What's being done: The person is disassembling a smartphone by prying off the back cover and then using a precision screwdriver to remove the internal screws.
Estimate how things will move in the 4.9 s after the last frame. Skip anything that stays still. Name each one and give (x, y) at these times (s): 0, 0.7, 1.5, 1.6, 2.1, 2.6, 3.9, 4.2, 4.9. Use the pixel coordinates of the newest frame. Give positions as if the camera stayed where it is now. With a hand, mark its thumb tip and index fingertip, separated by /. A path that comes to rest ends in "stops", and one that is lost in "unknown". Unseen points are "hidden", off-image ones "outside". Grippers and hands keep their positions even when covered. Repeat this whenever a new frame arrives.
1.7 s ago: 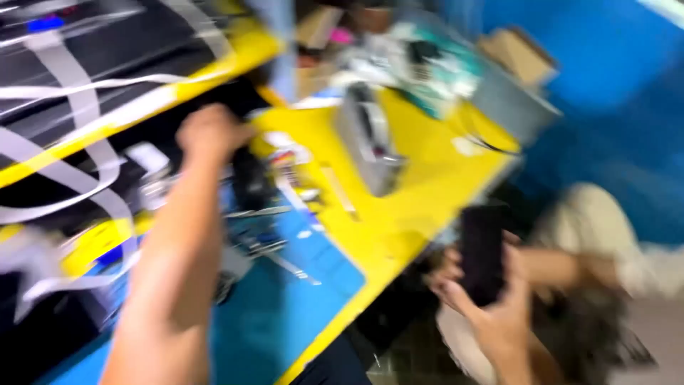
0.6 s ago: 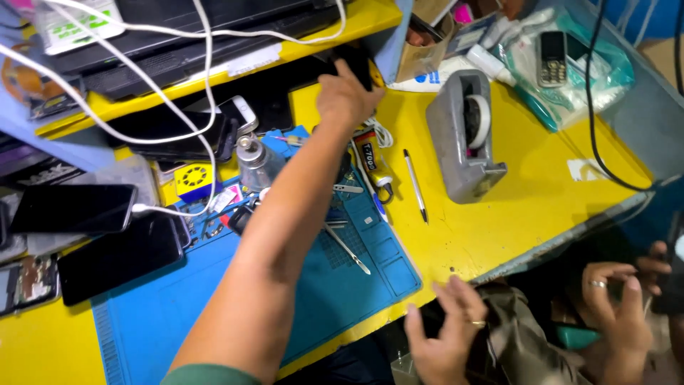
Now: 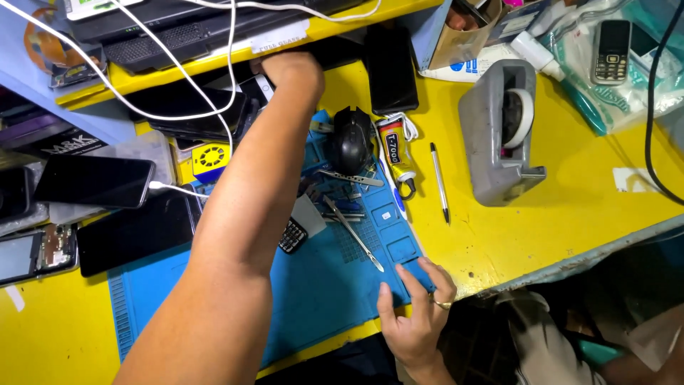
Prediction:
black Samsung smartphone: hidden (344, 75) (393, 103) (402, 150) (312, 290) (175, 298) (80, 329) (68, 338) (102, 319)
ribbed gray LED work lamp: hidden hidden hidden hidden hidden outside (337, 180) hidden hidden
left hand: (308, 88)/(299, 71) (364, 57)/(363, 58) (355, 134)/(384, 121) (370, 159)/(419, 145) (288, 264)/(325, 280) (169, 318)/(172, 264) (94, 309)/(89, 292) (71, 319)/(84, 299) (106, 297)/(110, 281)
right hand: (384, 284)/(399, 269) (388, 279)/(398, 267) (386, 283)/(396, 271) (386, 283)/(395, 270) (382, 298)/(375, 267) (173, 219)/(173, 185) (446, 220)/(444, 242) unknown

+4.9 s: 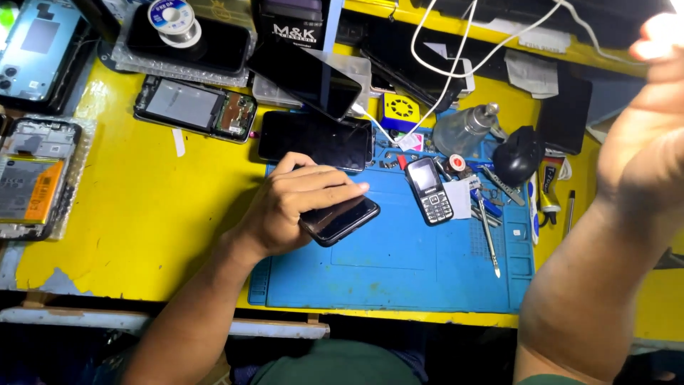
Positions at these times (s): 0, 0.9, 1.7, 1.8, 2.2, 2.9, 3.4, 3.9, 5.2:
black Samsung smartphone: (341, 218) (316, 176) (320, 161) (321, 161) (323, 160) (316, 163) (322, 171) (321, 167) (349, 192)
left hand: (352, 201)/(365, 189) (295, 141)/(290, 137) (336, 174)/(284, 128) (337, 175)/(287, 127) (338, 172)/(295, 129) (327, 150)/(297, 115) (332, 160)/(305, 119) (334, 167)/(298, 122) (370, 190)/(342, 141)

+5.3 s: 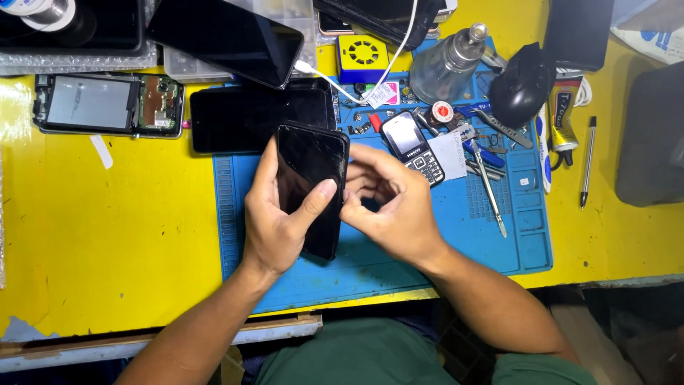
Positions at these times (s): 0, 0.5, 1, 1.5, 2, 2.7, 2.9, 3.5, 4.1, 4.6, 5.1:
black Samsung smartphone: (312, 187) (324, 190) (328, 191) (320, 190) (319, 193) (314, 193) (312, 192) (327, 225) (290, 184) (276, 191) (282, 212)
left hand: (330, 180)/(287, 122) (352, 208)/(300, 132) (356, 220)/(299, 141) (350, 215)/(290, 141) (353, 212)/(284, 151) (347, 208)/(288, 153) (346, 209)/(289, 154) (343, 249)/(318, 193) (259, 191)/(249, 143) (265, 184)/(255, 164) (274, 217)/(270, 196)
right hand: (341, 197)/(339, 150) (362, 182)/(358, 143) (368, 183)/(365, 158) (367, 189)/(361, 170) (364, 191)/(361, 171) (360, 197)/(356, 182) (359, 198)/(354, 186) (352, 218)/(331, 191) (370, 188)/(363, 160) (362, 195)/(357, 182) (351, 218)/(340, 212)

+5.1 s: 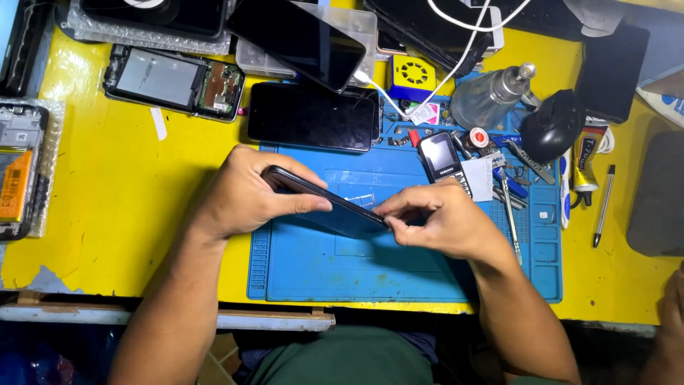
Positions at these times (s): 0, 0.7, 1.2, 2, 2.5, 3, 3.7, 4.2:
black Samsung smartphone: (326, 203) (314, 201) (309, 205) (340, 228) (359, 169) (358, 171) (381, 180) (379, 181)
left hand: (319, 206)/(320, 186) (327, 214)/(331, 197) (330, 222)/(327, 207) (343, 237)/(351, 199) (367, 216)/(348, 116) (365, 227)/(354, 125) (370, 236)/(391, 147) (367, 234)/(388, 147)
right hand: (388, 219)/(378, 212) (353, 209)/(353, 207) (317, 209)/(321, 203) (388, 288)/(340, 216) (363, 250)/(365, 162) (361, 251)/(363, 169) (425, 178)/(421, 145) (423, 173)/(418, 146)

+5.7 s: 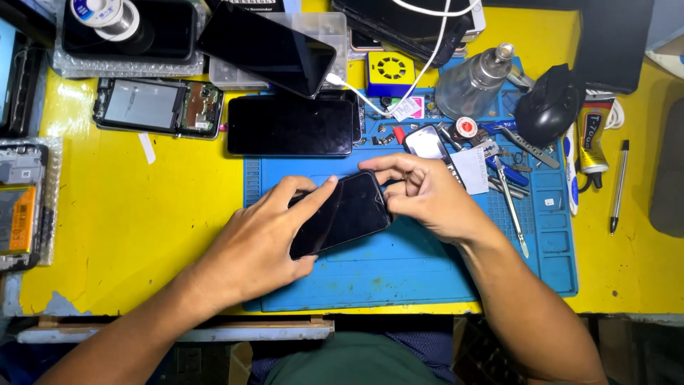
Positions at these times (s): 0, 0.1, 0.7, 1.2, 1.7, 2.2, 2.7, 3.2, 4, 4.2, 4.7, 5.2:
black Samsung smartphone: (340, 214) (338, 215) (293, 184) (259, 151) (260, 154) (266, 161) (244, 153) (252, 143) (284, 154) (300, 176) (320, 179) (319, 171)
black phone back cover: hidden hidden (324, 229) (326, 254) (326, 254) (326, 254) (326, 254) (319, 254) (346, 205) stops
small SIM card tray: hidden hidden hidden (346, 205) (336, 205) (336, 210) (331, 237) (324, 267) hidden hidden hidden hidden
left hand: (308, 261)/(332, 179) (305, 262)/(333, 181) (271, 212)/(308, 170) (223, 141)/(288, 139) (204, 137)/(290, 142) (216, 144)/(296, 154) (233, 160)/(278, 137) (199, 125)/(271, 107) (231, 148)/(320, 135) (280, 187)/(327, 141) (340, 230)/(296, 126) (344, 219)/(275, 119)
right hand: (383, 206)/(360, 168) (384, 204)/(360, 168) (385, 208)/(362, 181) (362, 215)/(364, 213) (343, 220)/(336, 203) (340, 222)/(330, 212) (341, 227)/(340, 226) (327, 229)/(321, 217) (357, 157)/(352, 153) (357, 179)/(353, 167) (344, 205)/(348, 204) (349, 200)/(354, 201)

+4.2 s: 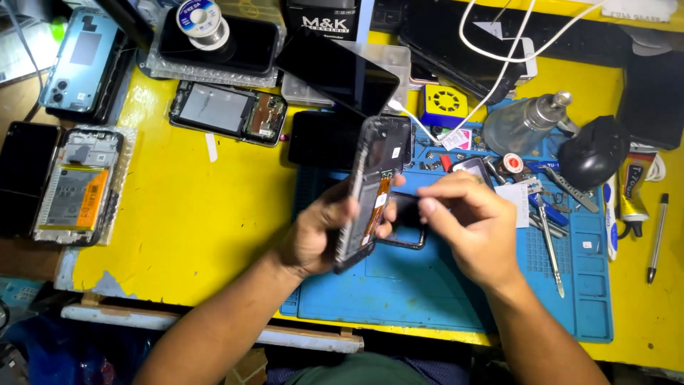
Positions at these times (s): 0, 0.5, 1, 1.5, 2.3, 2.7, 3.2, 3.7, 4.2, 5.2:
black Samsung smartphone: (371, 192) (386, 197) (381, 191) (382, 193) (380, 193) (380, 193) (380, 196) (355, 209) (368, 215) (369, 215)
left hand: (358, 201)/(396, 163) (402, 247)/(365, 146) (403, 238)/(353, 139) (401, 234)/(349, 145) (401, 235)/(346, 148) (401, 236)/(347, 149) (402, 237)/(347, 152) (344, 228)/(395, 201) (332, 230)/(373, 222) (333, 230)/(377, 221)
right hand: (421, 202)/(418, 190) (407, 224)/(410, 224) (404, 221)/(409, 222) (401, 223)/(407, 225) (402, 220)/(403, 220) (401, 221)/(403, 221) (400, 224)/(404, 224) (418, 210)/(414, 204) (416, 210)/(406, 206) (415, 209)/(407, 206)

